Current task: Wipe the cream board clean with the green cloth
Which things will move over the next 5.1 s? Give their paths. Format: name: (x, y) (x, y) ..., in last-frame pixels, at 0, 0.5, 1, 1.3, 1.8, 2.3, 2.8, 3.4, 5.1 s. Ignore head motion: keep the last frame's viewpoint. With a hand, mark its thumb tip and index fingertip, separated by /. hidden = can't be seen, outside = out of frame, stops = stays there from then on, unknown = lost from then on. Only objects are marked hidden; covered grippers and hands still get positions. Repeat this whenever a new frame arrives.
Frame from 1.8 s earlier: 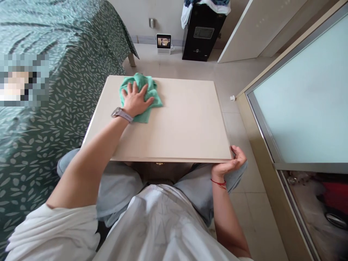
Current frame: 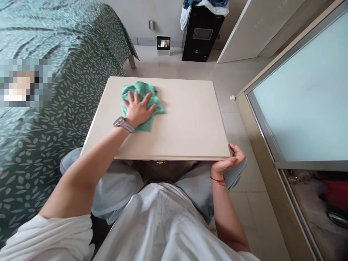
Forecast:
light green cleaning cloth: (141, 104) (112, 109) (192, 114) (214, 120) (159, 113) (105, 119) (190, 123) (207, 127) (217, 137)
left hand: (156, 105)/(149, 93) (129, 104)/(113, 95) (206, 118)/(199, 102) (229, 131)/(228, 116) (171, 119)/(169, 103) (119, 116)/(109, 104) (205, 130)/(200, 112) (220, 138)/(217, 119) (233, 156)/(230, 135)
right hand: (237, 159)/(232, 148) (238, 159)/(233, 149) (239, 159)/(233, 149) (237, 158)/(232, 150) (238, 159)/(233, 149) (239, 160)/(233, 150) (239, 160)/(233, 150) (237, 158)/(234, 150) (240, 159)/(239, 149)

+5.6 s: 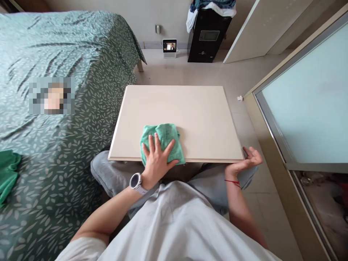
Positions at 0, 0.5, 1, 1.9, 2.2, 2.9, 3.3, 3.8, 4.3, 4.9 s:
light green cleaning cloth: (162, 144) (129, 145) (201, 144) (178, 140) (137, 144) (199, 135) (215, 134) (141, 130) (153, 123) (203, 120)
left hand: (175, 159)/(171, 140) (143, 156)/(137, 141) (216, 161)/(212, 141) (183, 151)/(184, 135) (133, 149)/(136, 140) (205, 137)/(206, 123) (220, 134)/(223, 120) (144, 129)/(141, 116) (158, 121)/(154, 106) (207, 117)/(211, 102)
right hand: (250, 162)/(251, 151) (249, 161)/(249, 153) (252, 162)/(247, 154) (170, 147)/(173, 131) (115, 154)/(118, 135) (194, 128)/(192, 118) (210, 125)/(209, 117) (129, 127)/(128, 114) (145, 117)/(142, 108) (197, 109)/(195, 103)

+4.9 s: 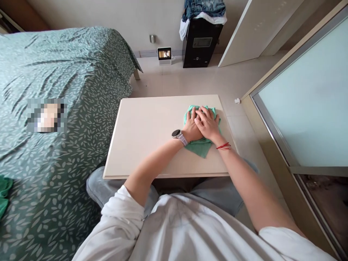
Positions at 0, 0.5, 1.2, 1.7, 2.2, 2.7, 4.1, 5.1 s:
light green cleaning cloth: (200, 129) (132, 129) (173, 108) (205, 121) (150, 115) (138, 130) (127, 145) (215, 143)
right hand: (194, 118)/(192, 112) (121, 126)/(120, 117) (168, 101)/(165, 96) (203, 110)/(201, 105) (142, 108)/(140, 102) (133, 125)/(125, 118) (127, 134)/(118, 130) (219, 140)/(215, 125)

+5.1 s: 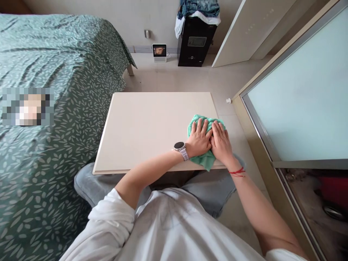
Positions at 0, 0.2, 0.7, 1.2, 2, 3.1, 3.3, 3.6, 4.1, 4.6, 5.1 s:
light green cleaning cloth: (206, 139) (192, 143) (117, 153) (143, 151) (203, 146) (161, 146) (200, 145) (211, 143) (152, 136) (127, 137) (196, 126)
left hand: (208, 139)/(210, 125) (193, 144)/(197, 128) (118, 154)/(112, 141) (147, 156)/(142, 139) (206, 154)/(208, 140) (165, 149)/(163, 133) (203, 146)/(204, 132) (214, 145)/(218, 133) (149, 136)/(149, 123) (130, 138)/(124, 123) (197, 126)/(200, 113)
right hand: (210, 136)/(207, 122) (196, 138)/(192, 124) (118, 147)/(108, 137) (148, 148)/(137, 138) (208, 150)/(206, 138) (168, 143)/(162, 131) (205, 143)/(205, 129) (216, 143)/(217, 131) (153, 131)/(148, 121) (131, 132)/(124, 123) (200, 124)/(197, 112)

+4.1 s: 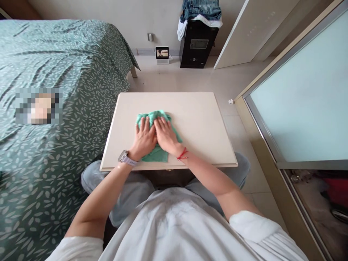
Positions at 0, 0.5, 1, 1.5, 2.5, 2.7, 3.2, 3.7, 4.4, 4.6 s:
light green cleaning cloth: (157, 135) (132, 136) (199, 125) (182, 116) (161, 101) (184, 100) (208, 115) (173, 103) (132, 117) (148, 111)
left hand: (154, 135)/(153, 122) (135, 136)/(130, 122) (201, 125)/(204, 112) (180, 117)/(182, 105) (162, 102)/(163, 91) (187, 99)/(188, 89) (210, 115)/(217, 108) (172, 102)/(174, 94) (136, 115)/(130, 105) (151, 110)/(147, 99)
right hand: (157, 130)/(152, 121) (136, 131)/(129, 122) (204, 124)/(201, 112) (185, 113)/(181, 104) (164, 97)/(160, 90) (186, 95)/(184, 89) (213, 113)/(213, 105) (173, 98)/(174, 91) (136, 112)/(130, 104) (152, 108)/(147, 99)

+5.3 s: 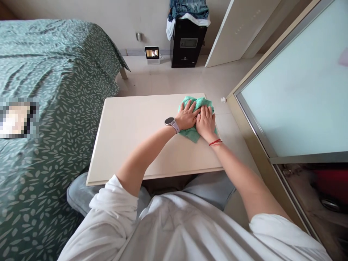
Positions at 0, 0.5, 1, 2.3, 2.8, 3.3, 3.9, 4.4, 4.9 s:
light green cleaning cloth: (196, 117) (137, 120) (128, 129) (126, 140) (136, 141) (201, 132) (148, 144) (121, 156) (197, 144)
left hand: (196, 116)/(199, 108) (135, 121)/(135, 110) (129, 128)/(125, 116) (123, 141)/(122, 127) (138, 142)/(132, 127) (204, 131)/(204, 119) (144, 145)/(145, 131) (122, 157)/(117, 142) (199, 145)/(201, 131)
right hand: (199, 115)/(199, 107) (137, 117)/(136, 108) (129, 124)/(126, 115) (124, 136)/(123, 125) (139, 137)/(133, 127) (205, 130)/(202, 118) (146, 140)/(143, 128) (123, 152)/(117, 141) (202, 142)/(199, 130)

